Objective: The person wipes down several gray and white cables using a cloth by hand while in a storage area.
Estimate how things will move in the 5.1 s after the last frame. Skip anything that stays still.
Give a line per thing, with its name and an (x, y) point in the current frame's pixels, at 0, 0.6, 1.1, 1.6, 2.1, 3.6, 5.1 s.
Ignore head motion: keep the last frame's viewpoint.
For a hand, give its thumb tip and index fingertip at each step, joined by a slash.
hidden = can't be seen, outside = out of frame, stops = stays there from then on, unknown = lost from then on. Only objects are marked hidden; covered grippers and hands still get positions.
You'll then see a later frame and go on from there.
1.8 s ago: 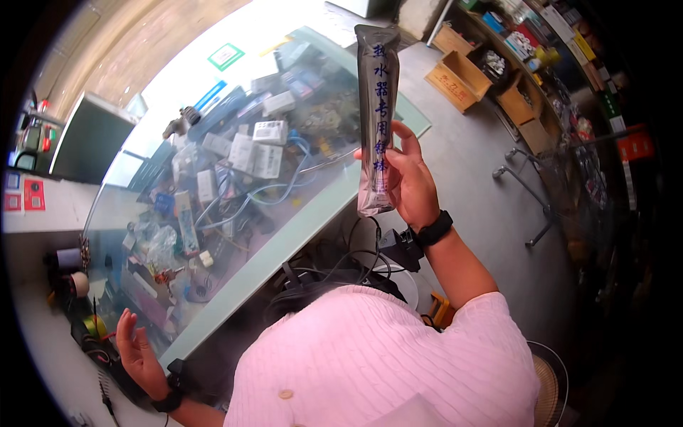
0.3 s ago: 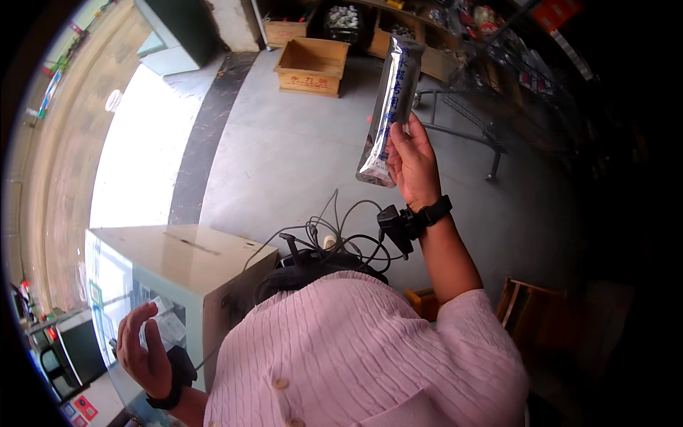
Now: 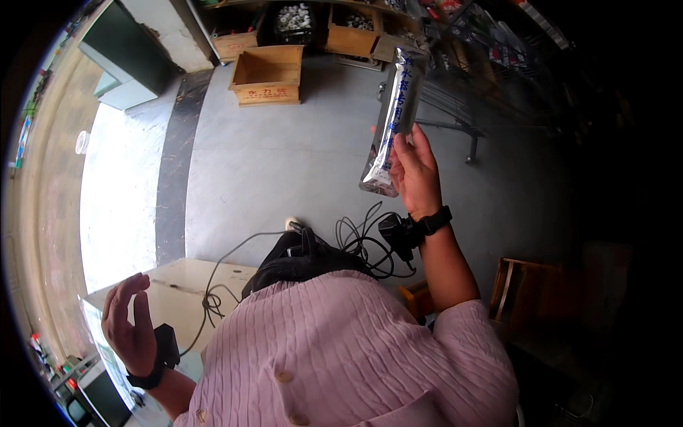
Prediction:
silver foil packet with blue lettering: (394, 121) (381, 56) (382, 22) (375, 12) (375, 16) (374, 6) (374, 6)
gray-brown cloth: hidden (422, 45) (422, 45) hidden hidden (424, 39) outside
left hand: (138, 295)/(138, 278) (176, 35)/(184, 25) outside outside outside outside outside
right hand: (401, 137)/(395, 121) (364, 20)/(362, 20) outside outside outside (429, 38)/(431, 38) outside

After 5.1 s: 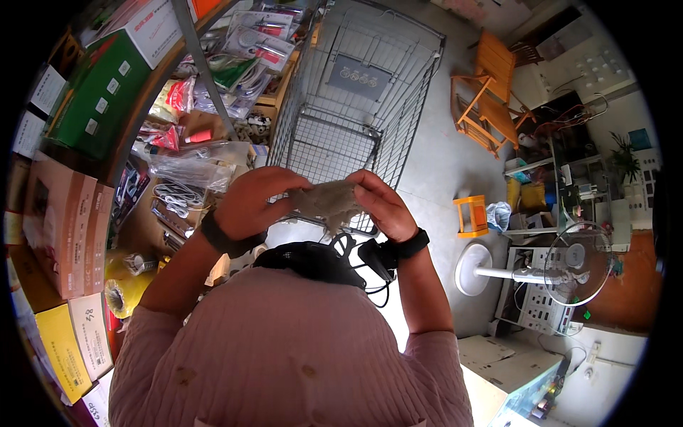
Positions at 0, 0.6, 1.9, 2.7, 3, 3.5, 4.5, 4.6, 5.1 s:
gray-brown cloth: (326, 203) (324, 181) (367, 148) (353, 164) (349, 171) (329, 170) (387, 136) (372, 139) (456, 173)
coiled white cable: hidden hidden hidden (174, 204) (174, 204) (171, 203) (229, 142) (303, 107) (452, 179)
left hand: (291, 203)/(305, 183) (306, 181)/(308, 166) (313, 209)/(333, 173) (186, 219)/(187, 217) (185, 213)/(184, 210) (179, 209)/(175, 213) (200, 175)/(210, 137) (264, 146)/(271, 81) (418, 218)/(390, 100)
right hand: (358, 188)/(345, 190) (345, 179)/(333, 161) (353, 150)/(355, 133) (332, 162)/(356, 143) (347, 163)/(362, 151) (324, 163)/(344, 151) (346, 133)/(354, 119) (326, 138)/(329, 113) (435, 181)/(423, 145)

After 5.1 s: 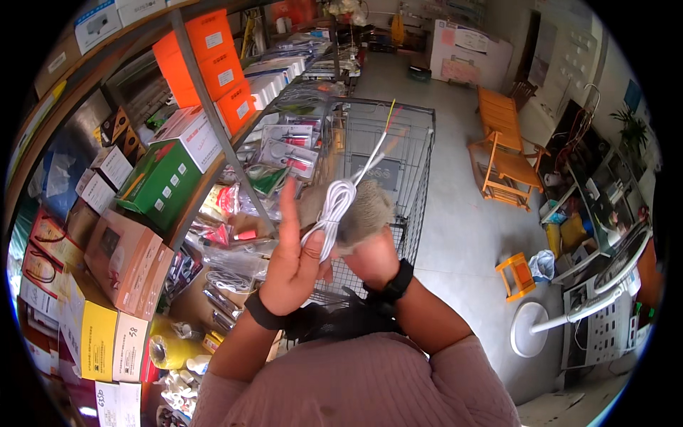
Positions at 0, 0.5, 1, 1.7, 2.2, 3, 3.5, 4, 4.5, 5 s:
gray-brown cloth: (357, 213) (396, 228) (469, 202) (457, 226) (447, 219) (344, 248) (316, 250) (321, 259) (378, 250) (382, 251)
coiled white cable: (334, 213) (364, 250) (335, 231) (446, 217) (419, 232) (293, 216) (252, 219) (267, 235) (282, 250) (249, 306)
left hand: (321, 240)/(288, 185) (355, 242)/(347, 202) (329, 232)/(333, 201) (429, 258)/(437, 193) (407, 251)/(409, 205) (308, 223)/(326, 193) (256, 222)/(288, 194) (269, 221)/(290, 200) (267, 236)/(284, 228) (246, 299)/(245, 296)
right hand: (340, 221)/(330, 204) (384, 223)/(386, 200) (489, 199)/(472, 176) (442, 218)/(442, 189) (445, 209)/(435, 189) (320, 252)/(323, 224) (307, 257)/(308, 230) (289, 271)/(302, 243) (368, 256)/(366, 233) (374, 252)/(376, 232)

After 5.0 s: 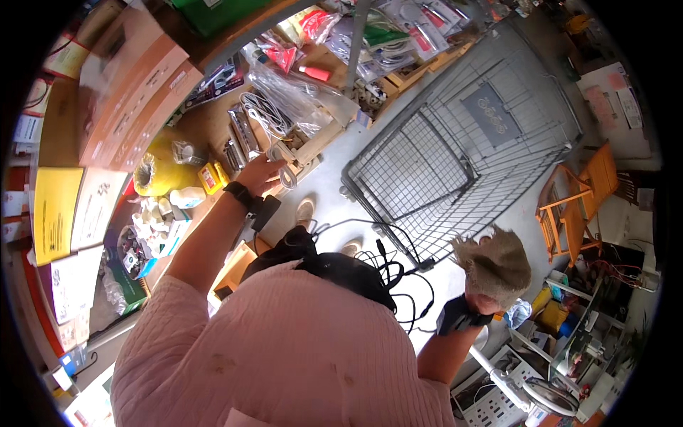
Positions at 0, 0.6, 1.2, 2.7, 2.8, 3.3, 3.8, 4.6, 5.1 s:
gray-brown cloth: (494, 267) (438, 206) (423, 179) (488, 211) (485, 226) (522, 213) (464, 246) (457, 250) (466, 246)
coiled white cable: (282, 170) (248, 137) hidden (238, 146) stops
coiled white cable: hidden hidden (247, 133) (470, 189) (473, 202) (480, 231) (447, 224) (421, 245) (416, 251)
left hand: (283, 162)/(284, 156) (252, 130)/(245, 121) (253, 122)/(245, 118) (431, 227)/(446, 188) (436, 245)/(455, 206) (434, 278)/(470, 208) (402, 276)/(449, 213) (402, 270)/(431, 218) (396, 273)/(419, 233)
right hand: (490, 265)/(502, 237) (429, 199)/(440, 191) (413, 175)/(425, 167) (462, 197)/(501, 145) (491, 204)/(514, 161) (491, 216)/(507, 182) (462, 227)/(509, 175) (451, 229)/(485, 176) (425, 227)/(458, 166)

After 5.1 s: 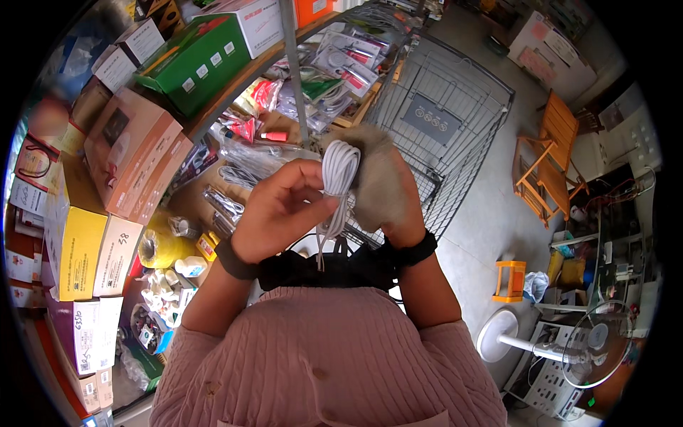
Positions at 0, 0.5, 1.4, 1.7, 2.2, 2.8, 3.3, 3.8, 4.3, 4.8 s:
gray-brown cloth: (376, 179) (364, 179) (343, 195) (319, 208) (324, 206) (357, 167) (373, 174) (377, 176) (368, 177) (361, 170)
coiled white cable: (337, 187) (306, 186) (291, 177) (285, 158) (240, 147) (222, 188) (223, 197) (224, 188) (238, 189) (238, 189)
large gray cable bundle: (239, 176) (239, 176) (239, 176) (239, 176) (239, 176) (239, 176) (239, 176) (239, 176) (237, 168) (232, 164)
left hand: (332, 205)/(334, 175) (307, 205)/(302, 169) (289, 190)/(282, 144) (289, 177)/(282, 140) (232, 150)/(243, 133) (216, 182)/(225, 179) (227, 200)/(226, 201) (232, 185)/(225, 187) (256, 174)/(234, 177) (243, 171)/(245, 173)
right hand: (340, 175)/(348, 137) (328, 196)/(323, 160) (332, 194)/(324, 173) (310, 205)/(308, 175) (322, 202)/(313, 188) (342, 154)/(347, 140) (360, 156)/(365, 166) (387, 167)/(371, 168) (375, 169)/(372, 169) (374, 160)/(367, 161)

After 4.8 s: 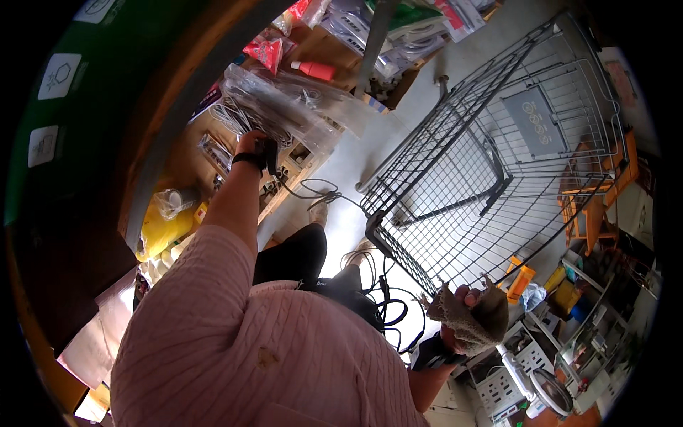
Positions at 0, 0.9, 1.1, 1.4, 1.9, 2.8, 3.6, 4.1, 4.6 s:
gray-brown cloth: (470, 316) (487, 365) (488, 378) (495, 405) (488, 405) (472, 424) outside outside outside
large gray cable bundle: (245, 123) (212, 170) (222, 185) (265, 241) hidden outside outside hidden hidden
left hand: (263, 134)/(265, 136) (230, 199)/(229, 173) (236, 216)/(238, 187) (252, 248)/(262, 231) outside outside outside outside outside
right hand: (494, 322)/(483, 295) (491, 351)/(498, 340) (493, 361)/(494, 357) (492, 392)/(509, 387) (478, 402)/(485, 402) outside/(471, 419) outside unknown

